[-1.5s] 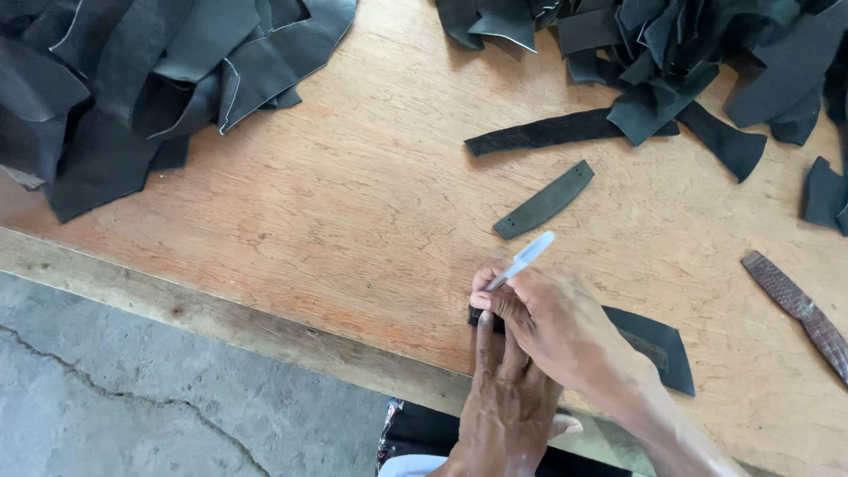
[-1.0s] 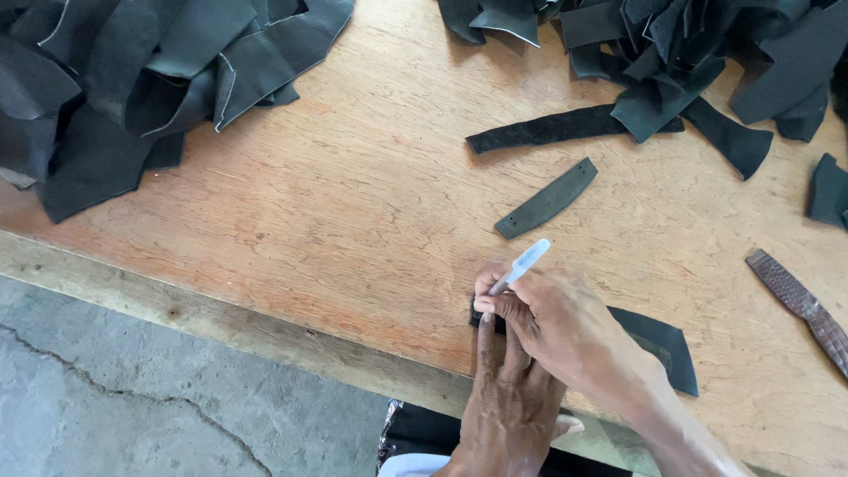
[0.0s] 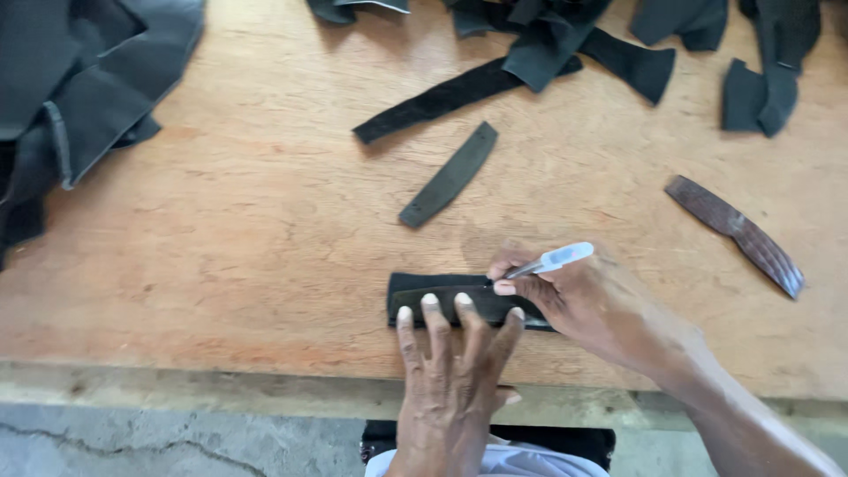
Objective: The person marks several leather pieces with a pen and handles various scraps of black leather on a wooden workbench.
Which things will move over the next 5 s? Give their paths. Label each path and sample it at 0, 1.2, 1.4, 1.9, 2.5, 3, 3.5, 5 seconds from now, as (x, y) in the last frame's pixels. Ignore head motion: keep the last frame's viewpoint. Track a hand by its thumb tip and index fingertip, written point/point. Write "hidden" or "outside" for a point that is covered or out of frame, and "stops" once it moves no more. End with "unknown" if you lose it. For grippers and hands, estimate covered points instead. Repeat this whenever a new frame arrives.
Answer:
clear ballpoint pen: (541, 265) (503, 267) (395, 265) (715, 288) (680, 304) (682, 333) (599, 341) (465, 337)
left hand: (514, 396)/(516, 305) (515, 402)/(526, 305) (515, 402)/(517, 313) (508, 407)/(543, 310) (477, 345)/(549, 302) (472, 314)/(549, 307) (461, 295)/(548, 300) (472, 299)/(541, 308)
right hand: (512, 284)/(503, 273) (491, 292)/(480, 279) (397, 297)/(393, 283) (645, 301)/(637, 292) (627, 321)/(627, 309) (624, 344)/(621, 329) (550, 349)/(547, 316) (409, 335)/(409, 323)

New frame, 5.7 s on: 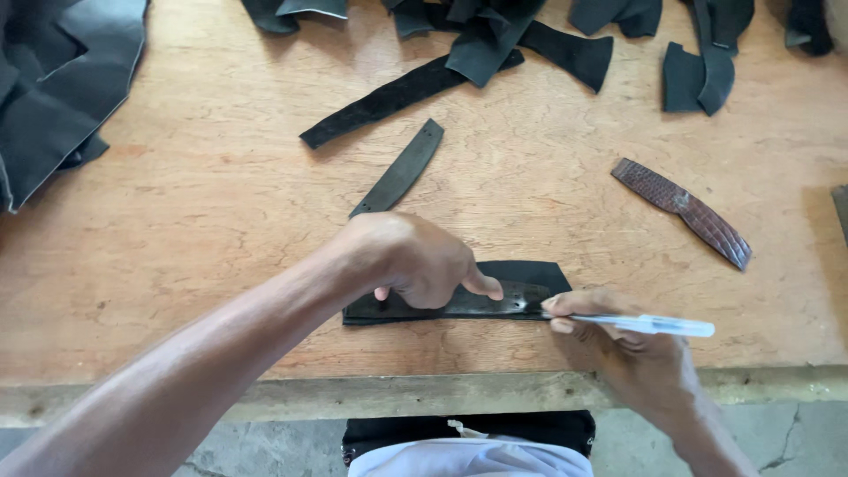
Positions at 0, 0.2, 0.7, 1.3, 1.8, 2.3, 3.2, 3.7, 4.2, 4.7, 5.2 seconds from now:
clear ballpoint pen: (623, 321) (646, 315) (546, 285) (640, 217) (663, 224) (639, 231) (646, 226) (666, 226) (681, 226) (723, 221) (760, 213)
long dark curved template: (450, 298) (450, 298) (465, 294) (594, 194) (606, 183) (584, 185) (594, 184) (614, 187) (616, 180) (567, 223) (567, 223)
wide black leather piece with slanted end: (464, 290) (464, 290) (464, 290) (479, 286) (506, 288) outside outside stops
tapered black leather piece: (501, 30) (501, 30) (501, 30) (501, 30) (501, 30) (501, 30) (519, 12) (569, 72) (482, 271) (481, 315) (495, 313)
brown textured leather template: (685, 205) (685, 205) (685, 205) (685, 205) (685, 205) (685, 205) (685, 205) (685, 205) (685, 205) (685, 219) (701, 214)
left hand: (401, 286)/(502, 294) (410, 291)/(508, 294) (443, 293)/(490, 270) (421, 306)/(410, 260) (506, 293)/(506, 275) outside (501, 42)/(474, 13) (513, 59)/(504, 52) (414, 267)/(412, 227) (406, 335)/(402, 257) (407, 351)/(395, 240)
right hand: (560, 332)/(556, 312) (584, 327)/(578, 312) (565, 305)/(555, 289) (626, 242)/(654, 229) (640, 244)/(666, 232) (616, 242)/(644, 228) (622, 232)/(647, 219) (641, 237)/(668, 227) (655, 238)/(678, 231) (700, 247)/(724, 223) (731, 238)/(747, 233)

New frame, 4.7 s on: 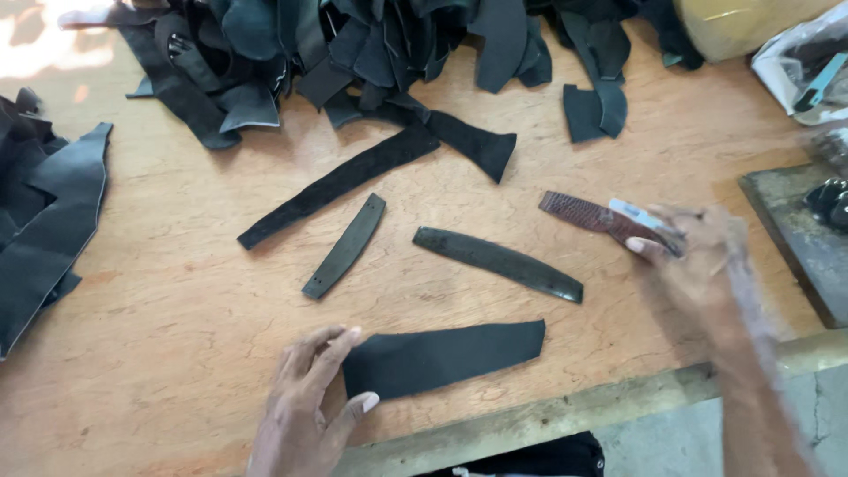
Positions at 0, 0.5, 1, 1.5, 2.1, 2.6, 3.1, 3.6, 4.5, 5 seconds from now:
clear ballpoint pen: (649, 221) (683, 205) (575, 237) (546, 275) (573, 307) (568, 317) (565, 322) (579, 328) (568, 307) (738, 236)
long dark curved template: (500, 261) (500, 261) (487, 266) (457, 349) (456, 353) (458, 352) (457, 352) (470, 357) (440, 354) (445, 351)
brown textured leather template: (619, 224) (634, 215) (625, 215) stops
left hand: (373, 394)/(355, 319) (375, 410)/(343, 306) (355, 391)/(331, 322) (345, 384)/(317, 330) (373, 412)/(312, 331) (366, 403)/(323, 330) (365, 403)/(327, 334) (365, 402)/(320, 337) (497, 454)/(468, 362) (506, 450)/(476, 367)
right hand: (635, 248)/(651, 223) (664, 233)/(677, 226) (563, 278)/(575, 270) (566, 301)/(558, 298) (563, 328)/(562, 320) (560, 332)/(548, 320) (566, 338)/(549, 321) (578, 343)/(568, 323) (568, 330)/(567, 320) (728, 250)/(693, 253)

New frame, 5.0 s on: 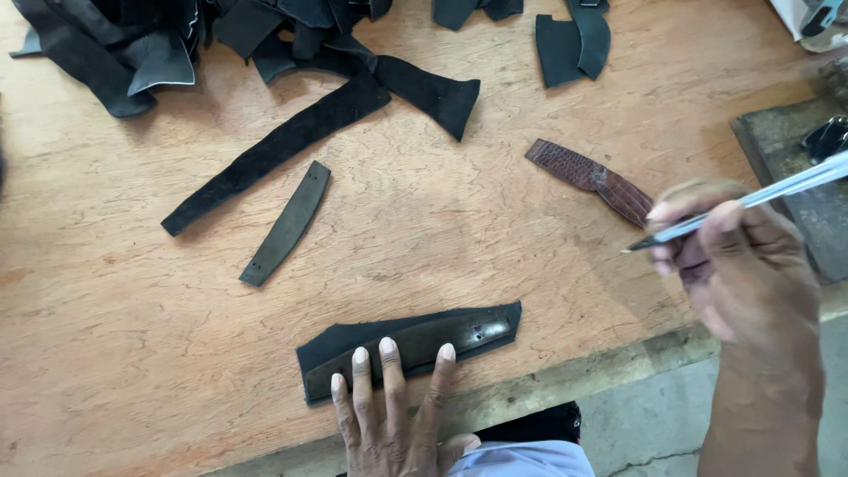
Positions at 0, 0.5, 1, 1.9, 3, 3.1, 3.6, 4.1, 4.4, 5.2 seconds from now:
clear ballpoint pen: (742, 203) (372, 299) (295, 361) (316, 364) (592, 307) (593, 304) (606, 320) (511, 424) (394, 406) (573, 345)
left hand: (484, 440)/(448, 357) (490, 431)/(456, 354) (494, 420)/(449, 345) (491, 425)/(458, 350) (485, 437)/(464, 331) (486, 435)/(467, 332) (460, 420)/(461, 331) (395, 362)/(473, 331) (370, 345)/(449, 334) (369, 360)/(456, 329)
right hand: (728, 221)/(687, 225) (354, 357)/(343, 344) (285, 413)/(288, 388) (274, 406)/(268, 395) (524, 334)/(526, 302) (526, 335)/(523, 302) (557, 337)/(543, 317) (437, 428)/(427, 411) (335, 422)/(326, 406) (512, 358)/(503, 340)

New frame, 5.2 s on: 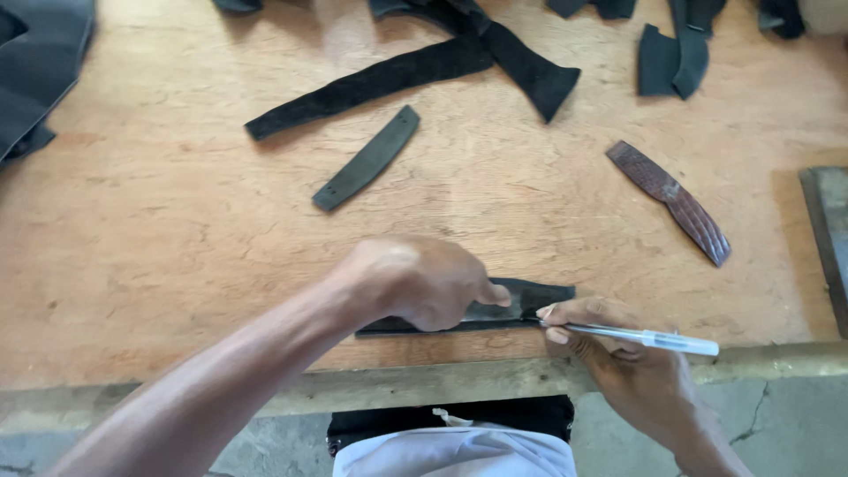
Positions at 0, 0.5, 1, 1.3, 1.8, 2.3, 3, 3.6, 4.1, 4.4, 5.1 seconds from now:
clear ballpoint pen: (625, 335) (623, 286) (631, 186) stops
long dark curved template: (468, 309) (468, 309) (481, 261) (508, 194) (526, 174) (509, 184) (519, 181) (546, 175) (546, 175) (524, 185) (478, 274)
tapered black leather piece: (466, 306) (466, 306) (466, 306) (479, 301) (554, 144) outside stops
long narrow black leather strip: (370, 83) (370, 83) (370, 83) (370, 83) (370, 83) (370, 83) (420, 38) (446, 179) (493, 295) (490, 291) (483, 294)
left hand: (433, 302)/(513, 297) (430, 293)/(503, 290) (369, 278)/(369, 255) (419, 338)/(403, 266) (422, 215)/(423, 180) outside (391, 48)/(414, 25) (379, 126)/(363, 93) (379, 334)/(370, 254) (373, 339)/(358, 245) (373, 340)/(368, 287)
right hand: (559, 337)/(553, 319) (602, 313)/(590, 293) (541, 281)/(555, 256) (555, 227)/(574, 213) (573, 216)/(592, 201) (548, 221)/(570, 200) (556, 206)/(579, 189) (554, 252)/(543, 257) (605, 247)/(614, 226) (564, 242)/(578, 223) (551, 282)/(558, 278)

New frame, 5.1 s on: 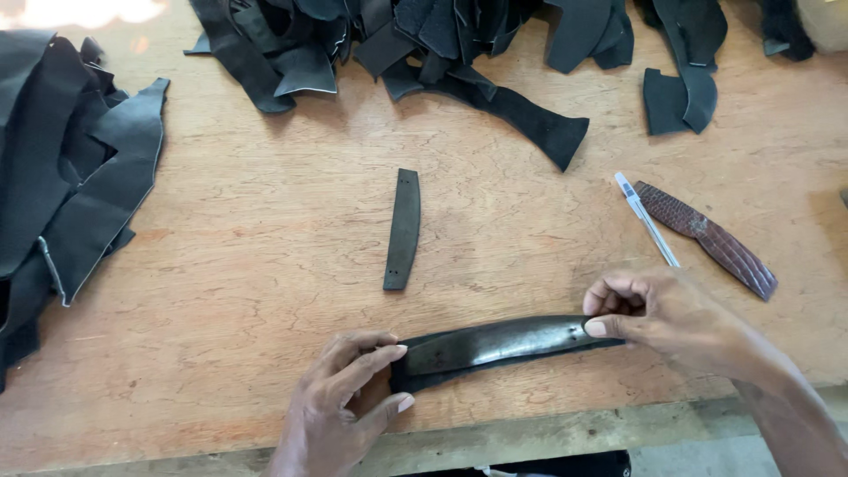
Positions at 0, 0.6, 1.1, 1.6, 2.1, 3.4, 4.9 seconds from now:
long dark curved template: (501, 342) (512, 328) (506, 325) (480, 339) (474, 339) (474, 326) (498, 301)
left hand: (410, 400)/(402, 347) (402, 388)/(395, 356) (469, 415)/(465, 386) (526, 446)/(500, 379) (525, 446)/(500, 379) (497, 427)/(474, 364) (499, 414)/(477, 367)
right hand: (581, 332)/(588, 327) (608, 347)/(601, 317) (606, 347)/(603, 324) (586, 363)/(577, 322) (579, 361)/(572, 323) (580, 358)/(570, 315) (600, 335)/(594, 315)

